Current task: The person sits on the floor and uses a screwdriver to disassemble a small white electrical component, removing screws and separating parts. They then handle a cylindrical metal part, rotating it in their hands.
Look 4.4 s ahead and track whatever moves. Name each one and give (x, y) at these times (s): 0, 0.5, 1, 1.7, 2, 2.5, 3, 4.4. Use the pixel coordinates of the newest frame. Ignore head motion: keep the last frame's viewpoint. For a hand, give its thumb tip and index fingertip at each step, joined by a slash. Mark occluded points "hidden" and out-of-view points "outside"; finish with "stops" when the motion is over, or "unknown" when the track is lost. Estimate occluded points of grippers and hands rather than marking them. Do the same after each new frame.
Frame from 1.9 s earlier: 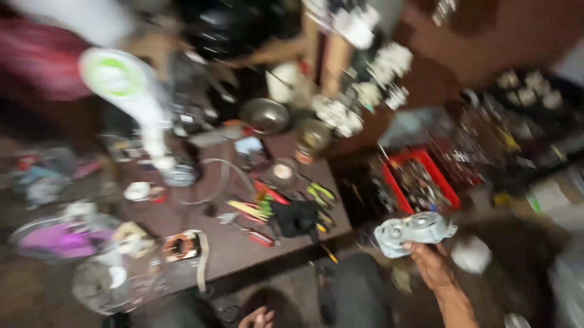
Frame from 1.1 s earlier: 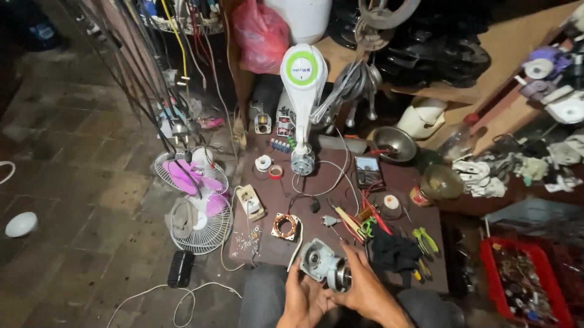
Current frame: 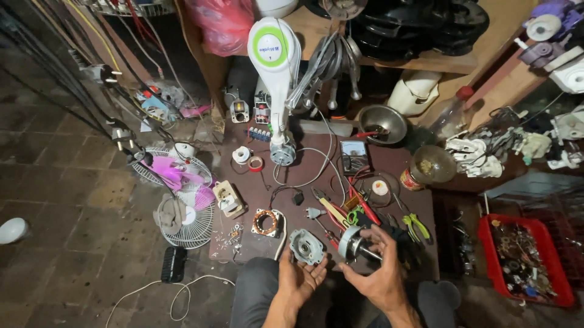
gray metal motor rear cover: (349, 242) (337, 251) (329, 260) (276, 243) (267, 239) (270, 241) (279, 241) (341, 217)
cylindrical metal rotor with shaft: (361, 248) (350, 256) (346, 249) (341, 240) (319, 215) (337, 195) stops
red-handled screwdriver: (367, 208) (367, 208) (367, 208) (367, 208) (367, 208) (367, 208) hidden (336, 243)
left hand: (291, 242)/(316, 248) (305, 246)/(330, 270) (339, 281)/(320, 242) (257, 246)/(287, 230) (250, 249)/(275, 230) (253, 250)/(277, 231) (261, 245)/(285, 232) (318, 263)/(290, 244)
right hand: (342, 266)/(375, 225) (335, 269)/(349, 241) (335, 274)/(340, 249) (335, 246)/(344, 237) (316, 225)/(323, 209) (335, 196)/(344, 188) (370, 209)/(367, 194) (342, 261)/(335, 236)

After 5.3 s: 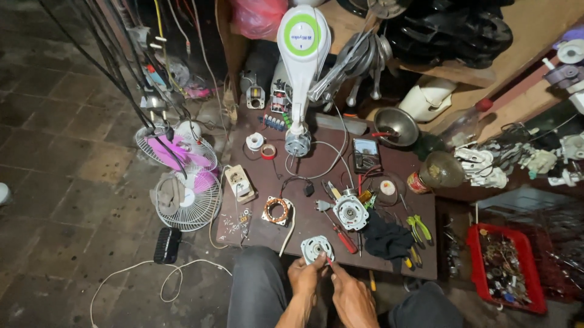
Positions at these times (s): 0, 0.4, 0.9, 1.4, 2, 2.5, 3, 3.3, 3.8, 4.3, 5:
red-handled screwdriver: (330, 263) (332, 266) (334, 268) (336, 266) (339, 247) (350, 270) (341, 273) (340, 272) (339, 269) (336, 263) (336, 264)
left hand: (324, 252)/(320, 254) (325, 252)/(320, 255) (325, 251)/(316, 258) (323, 251)/(317, 259) (323, 253)/(314, 259) (325, 259)/(318, 257) (324, 255)/(318, 243) (306, 241)/(306, 239) (327, 255)/(307, 242) (326, 255)/(307, 249) (326, 254)/(308, 250)
right hand: (336, 277)/(331, 263) (334, 279)/(331, 267) (334, 274)/(327, 269) (337, 263)/(334, 271) (339, 237)/(336, 243) (350, 255)/(349, 261) (341, 277)/(340, 266) (342, 277)/(339, 265) (339, 280)/(336, 266) (336, 282)/(335, 264) (334, 277)/(333, 265)

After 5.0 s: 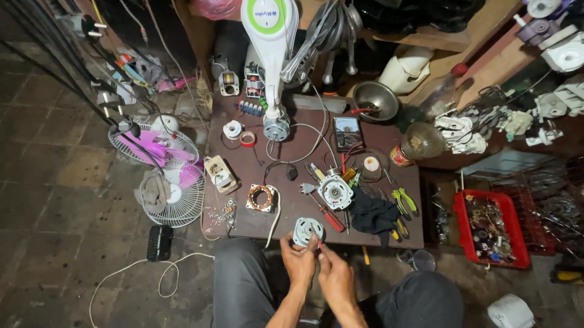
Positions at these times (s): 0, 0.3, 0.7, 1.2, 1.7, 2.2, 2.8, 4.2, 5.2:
gray metal motor front cover: (308, 232) (308, 233) (307, 232) (306, 232) (304, 230) (304, 236) (302, 238) (301, 239) (294, 231)
red-handled screwdriver: (321, 245) (322, 245) (324, 226) (325, 218) (326, 240) (320, 248) (316, 249) (317, 251) (313, 229)
left hand: (314, 236)/(296, 233) (314, 236)/(296, 234) (315, 238)/(296, 234) (315, 237)/(295, 233) (308, 239)/(304, 238) (307, 239)/(294, 230) (302, 238)/(288, 238) (301, 238)/(288, 238) (291, 221)/(307, 220)
right hand: (323, 258)/(322, 246) (324, 250)/(319, 244) (327, 227)/(329, 224) (324, 211)/(322, 211) (332, 244)/(331, 251) (325, 255)/(321, 250) (321, 255)/(317, 251) (320, 247)/(317, 250) (299, 240)/(306, 222)

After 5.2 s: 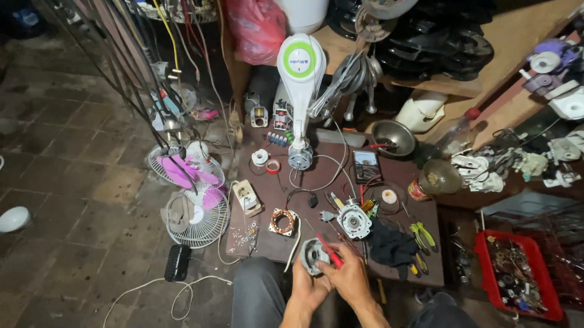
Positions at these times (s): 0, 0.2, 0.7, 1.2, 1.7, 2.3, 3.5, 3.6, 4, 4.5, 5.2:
gray metal motor front cover: (314, 256) (315, 260) (318, 256) (310, 251) (311, 252) (310, 249) (303, 254) (299, 255) stops
red-handled screwdriver: (332, 255) (328, 256) (330, 254) (326, 271) (324, 275) (325, 269) (336, 231) (333, 231) (336, 243) (326, 236) (328, 241)
left hand: (311, 246)/(327, 246) (304, 246)/(327, 252) (306, 243)/(322, 249) (294, 240)/(314, 244) (297, 243)/(311, 254) (295, 240)/(315, 245) (290, 247)/(306, 246) (283, 251)/(305, 246) (283, 253)/(301, 243) stops
right hand: (319, 264)/(326, 247) (316, 266)/(321, 249) (317, 261)/(323, 252) (334, 274)/(330, 273) (333, 277)/(329, 281) (332, 277)/(325, 274) (327, 238)/(334, 231) (324, 236)/(331, 232) (332, 247)/(337, 241) (318, 242)/(326, 238) (325, 249)/(328, 242)

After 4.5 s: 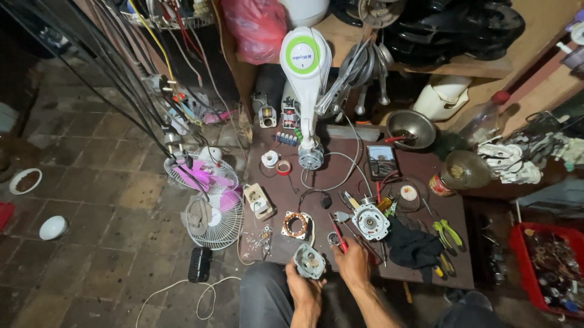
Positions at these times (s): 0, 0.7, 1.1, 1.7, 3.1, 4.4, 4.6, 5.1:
gray metal motor front cover: (309, 261) (308, 260) (309, 261) (321, 264) (312, 264) (357, 265) (371, 261) (367, 261)
gray metal motor rear cover: (370, 222) (370, 222) (370, 222) (370, 222) (370, 222) (405, 229) (413, 241) (380, 258)
red-handled screwdriver: (340, 239) (343, 244) (348, 245) (332, 260) (341, 236) (429, 237) (441, 251) (403, 262)
left hand: (294, 262)/(309, 253) (292, 260)/(312, 251) (293, 259)/(314, 250) (307, 258)/(323, 258) (289, 259)/(314, 255) (348, 266)/(349, 267) (361, 265)/(357, 263) (353, 260)/(354, 266)
right hand: (333, 245)/(341, 241) (340, 252)/(343, 244) (337, 250)/(342, 244) (322, 270)/(323, 255) (334, 243)/(341, 229) (397, 242)/(430, 232) (407, 256)/(436, 244) (375, 274)/(400, 257)

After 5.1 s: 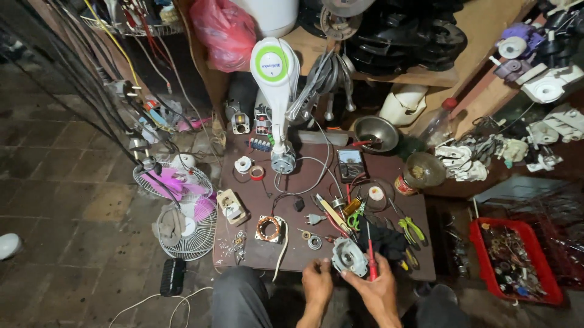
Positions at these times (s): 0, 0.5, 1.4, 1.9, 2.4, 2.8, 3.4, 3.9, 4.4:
gray metal motor rear cover: (350, 257) (299, 274) (299, 269) stops
red-handled screwdriver: (371, 259) (372, 262) hidden hidden (433, 296) (322, 280) (313, 277) stops
left hand: (326, 260)/(327, 266) (275, 262)/(302, 257) (278, 267)/(291, 259) (278, 264)/(296, 256) (315, 272)/(289, 250) (310, 274)/(294, 255) (300, 268)/(295, 273) (302, 267)/(295, 284) (301, 269)/(298, 283)
right hand: (345, 271)/(369, 255) (356, 271)/(365, 266) unknown

